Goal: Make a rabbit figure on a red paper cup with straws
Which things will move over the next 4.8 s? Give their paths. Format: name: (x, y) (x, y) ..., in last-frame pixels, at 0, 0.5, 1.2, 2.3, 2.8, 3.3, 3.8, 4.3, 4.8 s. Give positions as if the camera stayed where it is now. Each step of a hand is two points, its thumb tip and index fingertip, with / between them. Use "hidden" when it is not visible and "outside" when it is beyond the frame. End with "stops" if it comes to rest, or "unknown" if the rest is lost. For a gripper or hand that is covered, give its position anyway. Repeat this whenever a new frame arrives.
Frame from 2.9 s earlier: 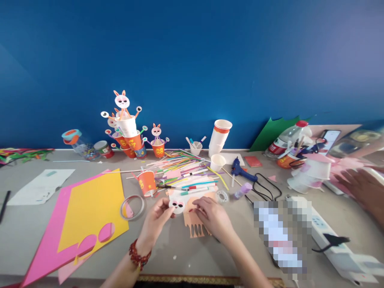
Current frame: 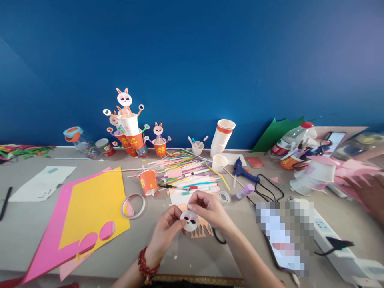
white paper rabbit face: (190, 221) (189, 220) (189, 220) (183, 215) (185, 214) (188, 217) stops
small peach paper rabbit ear: (189, 208) hidden hidden (181, 203) (183, 203) (186, 205) stops
right hand: (187, 206)/(192, 208) (189, 213)/(189, 204) (188, 214)/(187, 203) (202, 215)/(196, 212) (198, 204)/(199, 208) (194, 203)/(196, 210) (194, 203)/(196, 210) (194, 203)/(196, 211) (192, 208)/(194, 209)

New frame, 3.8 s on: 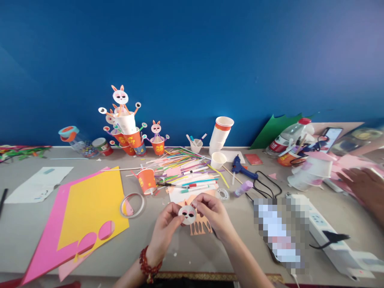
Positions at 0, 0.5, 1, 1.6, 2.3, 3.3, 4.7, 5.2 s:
right hand: (193, 201)/(195, 208) (193, 201)/(195, 209) (191, 206)/(193, 207) (190, 207)/(193, 210) (190, 206)/(193, 210) (191, 208)/(195, 209) (189, 208)/(195, 212) (194, 203)/(192, 208)

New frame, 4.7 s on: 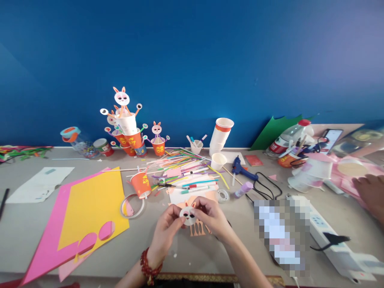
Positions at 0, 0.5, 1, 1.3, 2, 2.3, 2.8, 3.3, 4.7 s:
white paper rabbit face: (188, 216) (187, 214) (181, 207) (181, 207) (182, 205) (185, 199) (188, 202) (188, 201) (191, 198)
small peach paper rabbit ear: (186, 204) (184, 203) (178, 197) (178, 196) (178, 195) (182, 190) (185, 192) (185, 191) (188, 188)
small peach paper rabbit ear: (194, 205) (192, 203) (184, 196) (184, 196) (185, 195) (189, 189) (191, 192) (191, 192) (195, 188)
left hand: (186, 215)/(182, 221) (184, 214)/(181, 218) (180, 209)/(176, 212) (177, 207)/(175, 212) (176, 204)/(174, 207) (171, 194)/(169, 206) (182, 201)/(181, 203) (184, 202)/(181, 207) (149, 181)/(142, 174)
right hand: (190, 209)/(196, 212) (194, 204)/(192, 209) (190, 207)/(192, 215) (187, 207)/(191, 214) (184, 207)/(187, 213) (187, 203)/(189, 207) (190, 203)/(191, 210) (190, 202)/(195, 210) (194, 199)/(199, 206)

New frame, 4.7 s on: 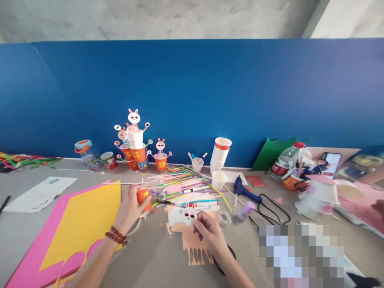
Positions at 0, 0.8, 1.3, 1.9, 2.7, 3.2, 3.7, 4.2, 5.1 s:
white paper rabbit face: (190, 216) (193, 212) (198, 208) (198, 207) (200, 207) (198, 207) (198, 210) (194, 231) (194, 232)
small peach paper rabbit ear: (187, 205) (192, 201) (198, 197) (198, 197) (199, 196) (198, 197) (195, 201) (188, 221) (189, 223)
small peach paper rabbit ear: (194, 206) (198, 202) (204, 199) (204, 199) (205, 199) (204, 199) (201, 201) (194, 219) (195, 221)
red paper cup with straws: (144, 199) (148, 215) (160, 222) (170, 228) (168, 229) (166, 226) (168, 236) (162, 232) (155, 228)
left hand: (148, 195)/(142, 187) (148, 218)/(146, 212) (152, 209)/(163, 202) (169, 217)/(172, 203) (163, 208)/(177, 214) (165, 214)/(170, 204) (162, 220)/(162, 210) (154, 220)/(154, 212) (148, 214)/(146, 205)
right hand: (193, 217)/(198, 227) (197, 214)/(201, 224) (201, 211)/(205, 220) (202, 209)/(206, 219) (203, 209)/(205, 219) (201, 210)/(205, 220) (203, 213)/(206, 224) (199, 230)/(202, 242) (211, 223)/(212, 230)

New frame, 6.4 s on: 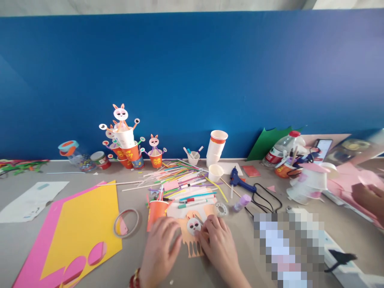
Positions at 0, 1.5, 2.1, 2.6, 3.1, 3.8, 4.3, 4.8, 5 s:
white paper rabbit face: (194, 226) (189, 246) (188, 248) (190, 248) (194, 243) (195, 248) (196, 254) (203, 236) (200, 226)
small peach paper rabbit ear: (188, 217) hidden (191, 262) (186, 249) (182, 238) (186, 236) (186, 242) stops
small peach paper rabbit ear: (194, 214) hidden hidden hidden (200, 232) (201, 234) (201, 240) (204, 225) (196, 216)
left hand: (177, 235)/(181, 227) (181, 240)/(185, 243) (176, 244)/(182, 242) (178, 240)/(182, 240) (181, 232)/(180, 239) (175, 234)/(187, 230) (178, 239)/(190, 235) (178, 234)/(188, 232) (180, 236)/(190, 235)
right hand: (200, 229)/(203, 233) (199, 251)/(197, 257) (200, 249)/(194, 250) (198, 252)/(197, 254) (195, 252)/(197, 252) (198, 259)/(200, 256) (199, 259)/(199, 269) (201, 243)/(199, 248) (198, 235)/(192, 234)

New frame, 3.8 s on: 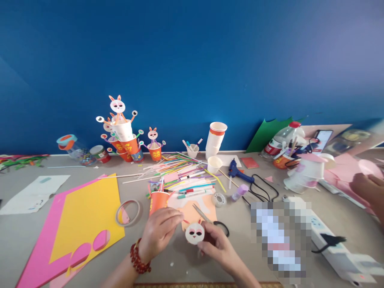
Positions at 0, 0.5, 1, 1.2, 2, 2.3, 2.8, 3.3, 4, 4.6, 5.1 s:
white paper rabbit face: (194, 234) (195, 239) (202, 223) (199, 214) (193, 215) (194, 215) (196, 218) (191, 216) (192, 214) (193, 204) (198, 205)
small peach paper rabbit ear: (200, 222) (200, 227) (203, 213) (195, 205) (195, 205) (195, 206) hidden hidden hidden hidden hidden
blue hot glue gun: (239, 174) (239, 174) (239, 174) (239, 174) (239, 174) (239, 174) (239, 174) (239, 174) (241, 166) (283, 155) (246, 210)
left hand: (175, 221)/(186, 218) (178, 226)/(189, 222) (178, 221)/(188, 220) (180, 223)/(189, 222) (185, 219)/(186, 224) (184, 216)/(186, 223) (188, 220)/(190, 227) (184, 220)/(190, 220) (184, 220)/(191, 218) (181, 213)/(189, 213) (187, 213)/(197, 216)
right hand: (197, 243)/(199, 241) (198, 244)/(198, 252) (200, 229)/(198, 233) (197, 222)/(192, 222) (192, 221)/(191, 229) (193, 221)/(192, 227) (193, 222)/(194, 232) (258, 179)/(255, 176) (241, 170)/(240, 165) (281, 158)/(265, 168) (250, 221)/(244, 227)

